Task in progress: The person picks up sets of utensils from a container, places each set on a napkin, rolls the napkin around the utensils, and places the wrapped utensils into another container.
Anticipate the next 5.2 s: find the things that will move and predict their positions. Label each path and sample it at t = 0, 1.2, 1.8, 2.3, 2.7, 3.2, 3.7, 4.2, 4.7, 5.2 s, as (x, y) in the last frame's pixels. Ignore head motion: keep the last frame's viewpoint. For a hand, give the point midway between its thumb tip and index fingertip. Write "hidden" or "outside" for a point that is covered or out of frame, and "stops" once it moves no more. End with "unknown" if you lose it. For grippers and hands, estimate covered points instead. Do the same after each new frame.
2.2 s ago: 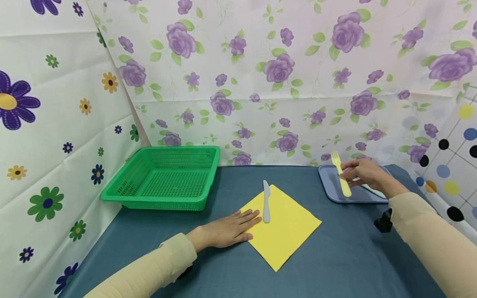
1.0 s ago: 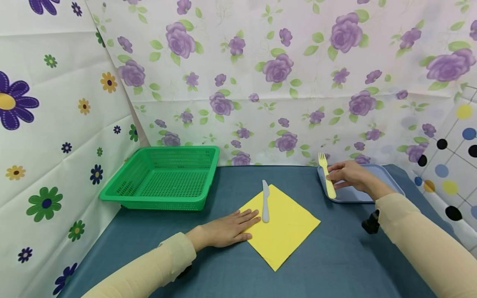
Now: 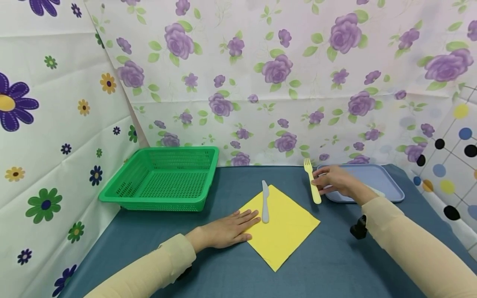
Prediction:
yellow plastic fork: (312, 181) (294, 191) (283, 195) (277, 198) (274, 201) stops
right hand: (306, 177) (288, 187) (279, 191) (273, 194) (270, 198) (269, 199) (268, 199) (269, 200) (269, 199) (271, 195)

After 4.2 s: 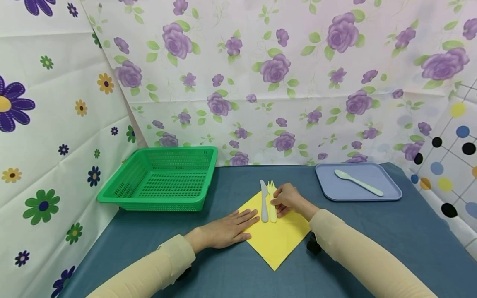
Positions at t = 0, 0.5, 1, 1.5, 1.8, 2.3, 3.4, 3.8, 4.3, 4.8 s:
right hand: (268, 199) (268, 198) (270, 194) (281, 188) (290, 186) (304, 184) (323, 177) (328, 174) (336, 171) (345, 169)

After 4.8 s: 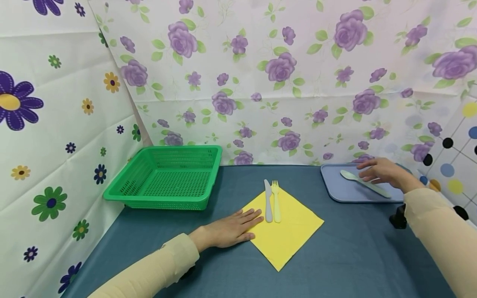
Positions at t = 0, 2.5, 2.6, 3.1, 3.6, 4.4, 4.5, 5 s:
pale green plastic spoon: (365, 184) hidden (362, 181) (361, 180) (357, 178) (346, 176) (344, 176) (339, 175)

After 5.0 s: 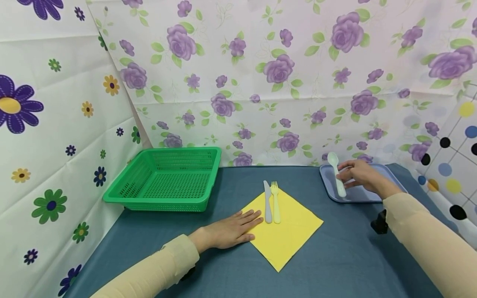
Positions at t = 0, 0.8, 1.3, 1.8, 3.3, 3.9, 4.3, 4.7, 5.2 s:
pale green plastic spoon: (337, 175) (331, 177) (327, 177) (322, 179) (297, 191) (292, 193) (287, 195) (284, 198) (284, 200)
right hand: (330, 172) (324, 174) (321, 174) (316, 176) (293, 188) (287, 190) (283, 192) (279, 195) (279, 197)

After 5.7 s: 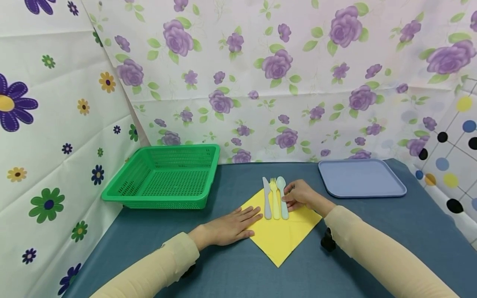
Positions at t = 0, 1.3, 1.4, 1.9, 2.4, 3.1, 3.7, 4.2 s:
right hand: (278, 195) (279, 196) (280, 196) (284, 190) (283, 190) (285, 204) (289, 219) (290, 236)

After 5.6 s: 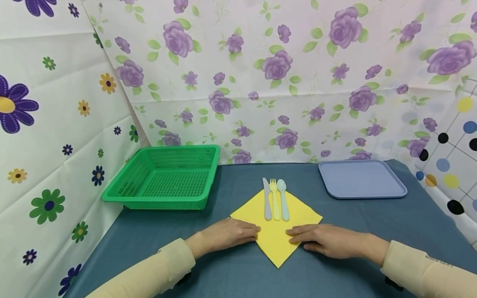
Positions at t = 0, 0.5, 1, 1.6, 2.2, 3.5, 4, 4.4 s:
yellow napkin: (277, 223) (277, 223) (277, 222) (278, 221) (277, 215) (276, 206) stops
left hand: (254, 237) (255, 232) (256, 236) (254, 231) (254, 220) (254, 199) (269, 210) (273, 209)
right hand: (291, 243) (289, 243) (289, 239) (294, 237) (292, 221) (288, 200) stops

